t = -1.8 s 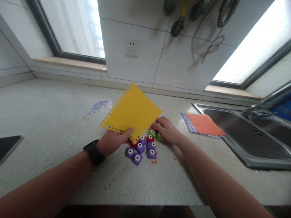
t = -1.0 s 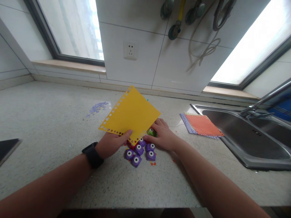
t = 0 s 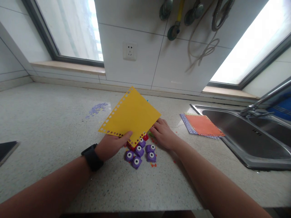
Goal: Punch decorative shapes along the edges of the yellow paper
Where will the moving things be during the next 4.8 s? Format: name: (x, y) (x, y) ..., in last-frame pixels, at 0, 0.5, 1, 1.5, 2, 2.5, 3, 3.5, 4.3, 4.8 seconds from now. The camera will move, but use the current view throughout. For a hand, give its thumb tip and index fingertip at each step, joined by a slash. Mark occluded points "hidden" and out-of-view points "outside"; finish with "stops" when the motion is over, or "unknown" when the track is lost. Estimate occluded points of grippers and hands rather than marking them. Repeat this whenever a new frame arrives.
yellow paper sheet: (130, 116) (131, 116) (131, 116) (124, 110) (120, 109) (120, 109) (122, 111) (122, 118) (119, 123) (122, 123)
purple craft punch: (139, 151) (139, 151) (139, 151) (139, 151) (139, 151) (140, 149) (156, 121) (173, 115) (170, 119) (162, 124)
left hand: (133, 132)/(129, 141) (133, 132)/(128, 142) (133, 133)/(127, 141) (128, 126)/(124, 138) (127, 124)/(124, 130) (127, 124)/(123, 129) (127, 126)/(123, 137) (130, 131)/(124, 145) (129, 133)/(123, 145) (130, 135)/(126, 142)
right hand: (150, 127)/(146, 126) (149, 128)/(144, 126) (151, 126)/(146, 126) (159, 121)/(155, 122) (142, 161)/(133, 151) (141, 157)/(137, 146) (155, 124)/(157, 119) (172, 118)/(175, 111) (168, 127)/(169, 117) (159, 128)/(156, 122)

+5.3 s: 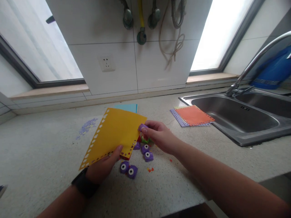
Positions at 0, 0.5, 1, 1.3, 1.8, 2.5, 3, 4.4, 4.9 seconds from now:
yellow paper sheet: (115, 134) (115, 128) (115, 128) (114, 127) (114, 128) (113, 128) (110, 126) (115, 126) (114, 126)
purple craft punch: (143, 128) (137, 138) (136, 138) (135, 138) (135, 138) (135, 139) (143, 127) hidden hidden
left hand: (122, 148)/(118, 158) (124, 146)/(121, 156) (124, 146)/(120, 156) (124, 146)/(121, 155) (124, 146)/(121, 153) (124, 146)/(120, 154) (122, 143)/(118, 156) stops
right hand: (141, 129)/(140, 132) (134, 136)/(136, 141) (133, 137)/(136, 142) (134, 136)/(136, 142) (133, 136)/(136, 142) (133, 136)/(136, 142) (142, 124)/(141, 127) (138, 134)/(137, 136) (141, 132)/(139, 132)

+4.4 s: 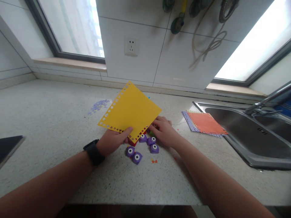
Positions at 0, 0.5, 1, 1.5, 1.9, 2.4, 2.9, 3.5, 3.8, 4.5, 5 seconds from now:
red craft punch: (145, 131) (145, 131) (145, 131) (142, 133) (157, 115) (163, 112) (164, 112) (163, 114) (166, 114) (165, 115) (155, 121)
left hand: (133, 129)/(128, 139) (132, 128)/(126, 139) (130, 125)/(126, 135) (131, 125)/(129, 133) (130, 126)/(126, 136) (132, 127)/(127, 138) (133, 128)/(128, 137) (133, 128)/(127, 137) (133, 128)/(127, 138) (133, 128)/(128, 139) (134, 130)/(129, 140)
right hand: (149, 125)/(147, 127) (152, 124)/(149, 124) (146, 130)/(142, 127) (142, 133)/(142, 131) (159, 113)/(159, 112) (166, 111)/(167, 106) (165, 112)/(164, 110) (163, 114)/(162, 113) (165, 114)/(163, 113) (163, 115)/(162, 114) (153, 121)/(150, 120)

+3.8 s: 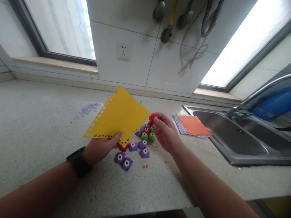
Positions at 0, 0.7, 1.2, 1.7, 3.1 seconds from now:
red craft punch: (154, 119) (153, 119) (144, 126) (140, 130) (139, 130)
right hand: (154, 118)/(153, 117) (153, 119)/(152, 118) (143, 125)/(141, 124) (139, 128)/(137, 130) (138, 127)/(137, 132)

